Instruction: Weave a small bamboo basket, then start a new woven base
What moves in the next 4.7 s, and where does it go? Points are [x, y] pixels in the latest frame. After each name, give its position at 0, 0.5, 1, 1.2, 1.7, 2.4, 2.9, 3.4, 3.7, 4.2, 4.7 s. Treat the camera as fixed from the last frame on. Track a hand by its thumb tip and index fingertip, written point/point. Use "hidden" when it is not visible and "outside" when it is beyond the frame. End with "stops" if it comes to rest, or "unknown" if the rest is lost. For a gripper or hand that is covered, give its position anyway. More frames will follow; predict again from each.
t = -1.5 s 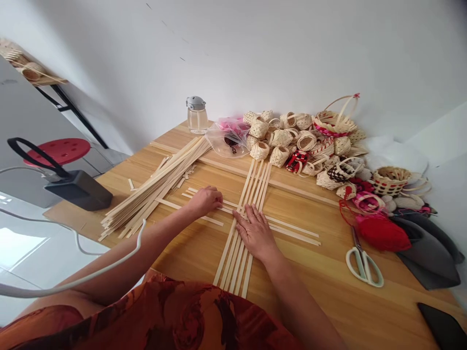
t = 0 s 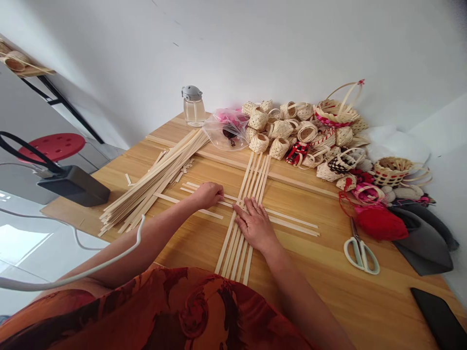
left hand: [221, 198]/[221, 199] [223, 199]/[223, 200] [235, 200]/[240, 198] [236, 200]/[240, 198] [233, 198]/[237, 194] [233, 223]/[236, 215] [232, 211]/[237, 210] [229, 198]/[227, 197] stops

